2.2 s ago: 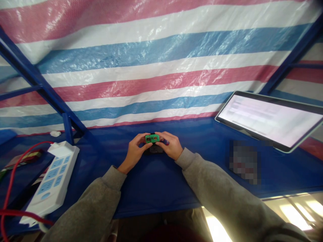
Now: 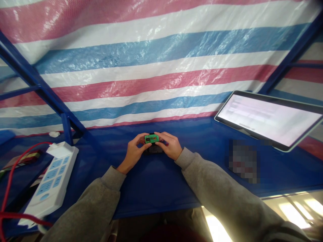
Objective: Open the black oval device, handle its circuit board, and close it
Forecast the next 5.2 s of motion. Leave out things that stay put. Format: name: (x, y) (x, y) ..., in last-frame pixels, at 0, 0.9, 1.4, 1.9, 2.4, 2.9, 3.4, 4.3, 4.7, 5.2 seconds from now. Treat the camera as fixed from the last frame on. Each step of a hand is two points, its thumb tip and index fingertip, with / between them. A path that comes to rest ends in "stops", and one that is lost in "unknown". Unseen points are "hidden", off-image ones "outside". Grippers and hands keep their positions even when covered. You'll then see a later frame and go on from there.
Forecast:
green and orange circuit board: (151, 138) (152, 139) (152, 138) (153, 138) (152, 137) (152, 138) (153, 138) (154, 148) stops
left hand: (151, 144)/(148, 135) (151, 144)/(148, 134) (149, 142)/(149, 135) (150, 142)/(149, 132) (149, 142)/(147, 133) (146, 140)/(148, 134) (150, 142)/(150, 133) (152, 150)/(152, 146) (151, 148)/(151, 144) (150, 149)/(150, 145)
right hand: (156, 142)/(153, 133) (156, 142)/(153, 133) (156, 140)/(154, 135) (157, 137)/(158, 144) (155, 141)/(155, 132) (155, 141)/(153, 133) (156, 141)/(154, 131) (160, 136)/(156, 136) stops

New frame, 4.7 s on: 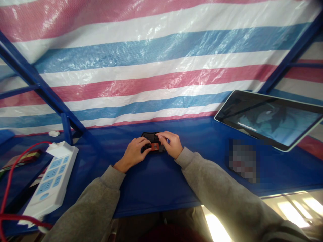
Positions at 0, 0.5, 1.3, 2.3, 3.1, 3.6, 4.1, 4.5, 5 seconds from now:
black mouse top shell: (150, 136) (150, 136) (151, 137) (153, 137) (153, 137) (154, 141) (154, 146) stops
left hand: (151, 148)/(151, 144) (150, 148)/(150, 144) (150, 149)/(150, 146) (146, 140)/(148, 138) (149, 144)/(148, 130) (153, 149)/(150, 132) (153, 154)/(151, 135) stops
right hand: (160, 136)/(156, 136) (160, 136)/(156, 136) (160, 136)/(156, 135) (162, 137)/(158, 137) (161, 132)/(160, 133) (155, 150)/(152, 135) (156, 150)/(151, 140) (156, 152)/(151, 142) (156, 152)/(151, 142)

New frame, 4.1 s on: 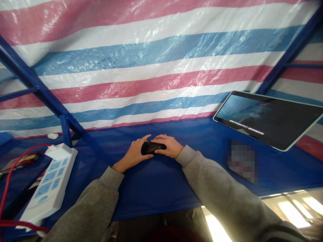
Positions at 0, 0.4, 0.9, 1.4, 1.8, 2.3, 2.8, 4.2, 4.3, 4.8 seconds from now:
right hand: (155, 152)/(150, 141) (155, 153)/(150, 143) (155, 153)/(150, 144) (155, 153)/(150, 144) (156, 154)/(152, 142) (156, 154)/(152, 143) (156, 153)/(152, 141) (155, 144)/(154, 141) (157, 141)/(156, 139) (163, 146)/(163, 146)

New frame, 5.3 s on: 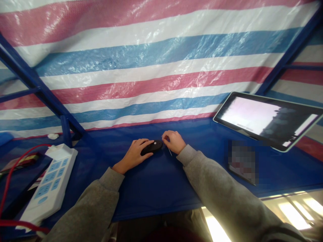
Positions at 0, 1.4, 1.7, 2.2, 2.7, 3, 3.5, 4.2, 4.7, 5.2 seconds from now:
small purple screwdriver: (168, 141) (167, 142) (167, 142) (168, 147) (168, 148) (168, 147) (165, 140) (165, 126) (164, 128) (163, 129)
right hand: (164, 139)/(163, 140) (159, 144)/(160, 145) (159, 145)/(160, 145) (158, 147)/(160, 141) (158, 146)/(160, 141) (160, 141)/(161, 140) (164, 142)/(163, 134) (164, 131)/(173, 116) (164, 133)/(166, 119) (162, 134)/(164, 120)

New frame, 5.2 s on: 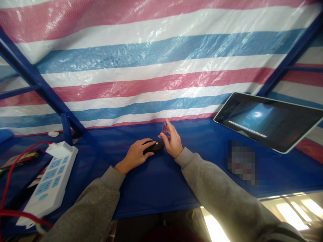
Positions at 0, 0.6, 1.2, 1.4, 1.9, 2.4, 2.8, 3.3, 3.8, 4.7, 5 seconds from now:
small purple screwdriver: (164, 128) (165, 131) (164, 134) stops

